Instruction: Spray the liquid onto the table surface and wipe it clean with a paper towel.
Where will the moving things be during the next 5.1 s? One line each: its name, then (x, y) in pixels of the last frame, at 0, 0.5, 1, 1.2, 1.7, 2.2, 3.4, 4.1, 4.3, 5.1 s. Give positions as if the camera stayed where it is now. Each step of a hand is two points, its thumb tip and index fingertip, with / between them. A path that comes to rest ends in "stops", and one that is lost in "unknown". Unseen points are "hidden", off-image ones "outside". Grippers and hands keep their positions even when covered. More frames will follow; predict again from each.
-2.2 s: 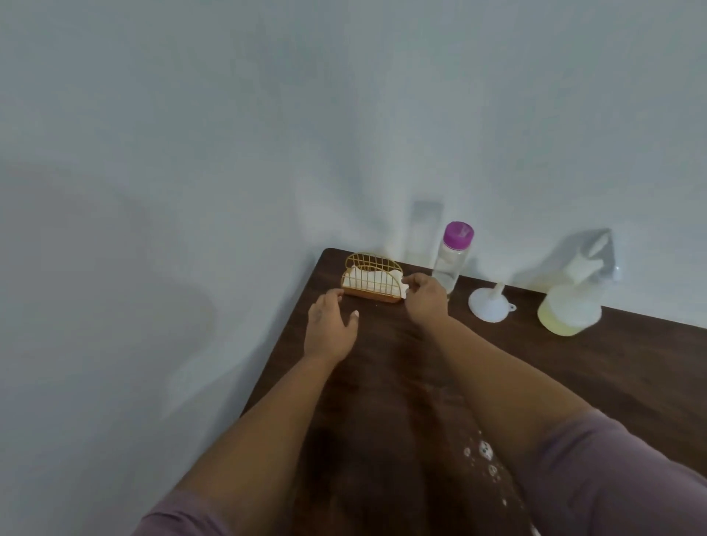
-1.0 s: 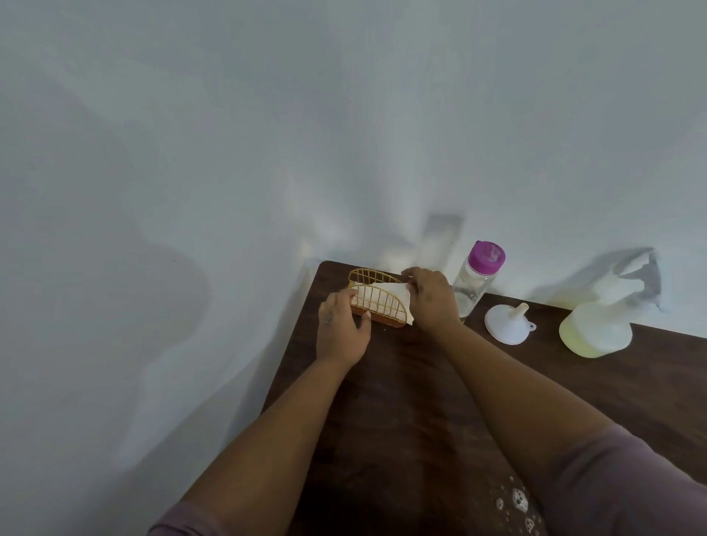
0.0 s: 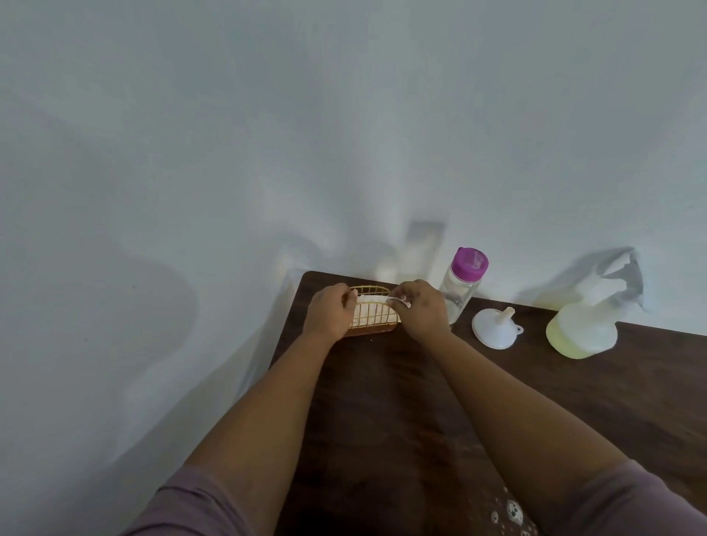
white paper towel: (374, 303) (377, 293) (384, 280) (404, 312) outside outside (542, 516) outside outside outside
left hand: (355, 290)/(350, 296) (367, 291)/(363, 282) (369, 277)/(367, 270) (394, 326)/(391, 302) outside outside outside/(427, 492) outside/(407, 482) outside/(426, 511) outside
right hand: (390, 297)/(392, 296) (395, 284)/(388, 284) (391, 295)/(391, 271) (417, 317)/(417, 308) outside outside outside/(542, 488) outside outside outside

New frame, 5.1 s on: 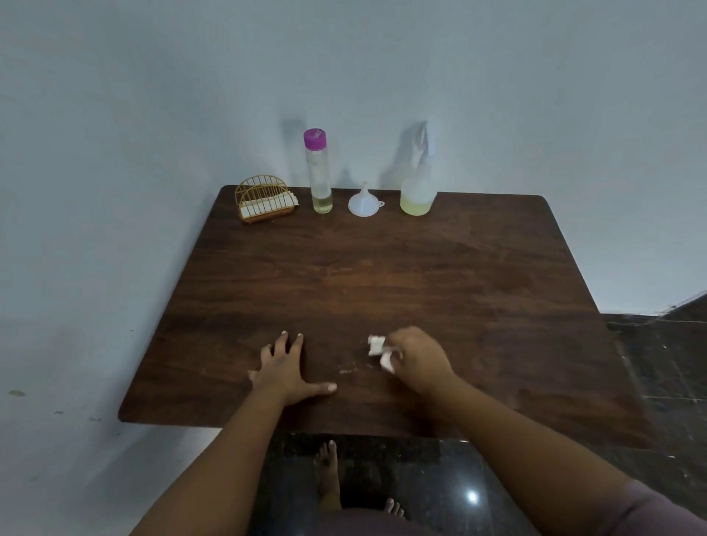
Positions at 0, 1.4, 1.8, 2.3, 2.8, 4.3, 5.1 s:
white paper towel: (381, 353) (310, 372) (446, 338) (392, 314) (341, 304) (429, 288) (439, 286)
left hand: (335, 384)/(299, 332) (299, 423)/(293, 341) (300, 423)/(293, 341) (318, 398)/(304, 321) (337, 361)/(314, 290) (342, 354)/(318, 286) (303, 334)/(276, 297)
right hand: (394, 353)/(387, 346) (319, 404)/(311, 372) (433, 371)/(446, 362) (398, 330)/(399, 314) (351, 314)/(344, 297) (433, 291)/(446, 273) (446, 290)/(451, 278)

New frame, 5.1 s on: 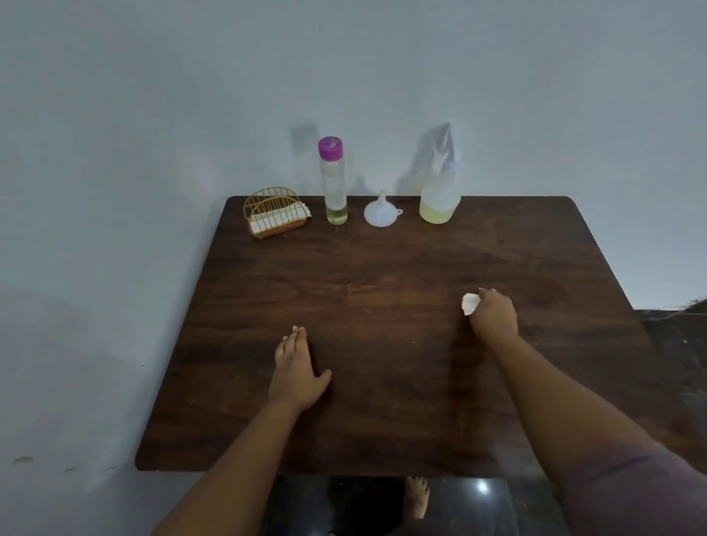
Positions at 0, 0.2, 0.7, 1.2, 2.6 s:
white paper towel: (471, 303) (418, 280) (411, 327) (350, 425) (620, 362)
left hand: (329, 365)/(298, 324) (322, 359)/(294, 322) (331, 365)/(313, 327) (328, 408)/(324, 362) (621, 348)/(609, 348)
right hand: (479, 308)/(483, 294) (410, 285)/(412, 272) (413, 333)/(408, 314) (358, 419)/(347, 394) (618, 367)/(618, 363)

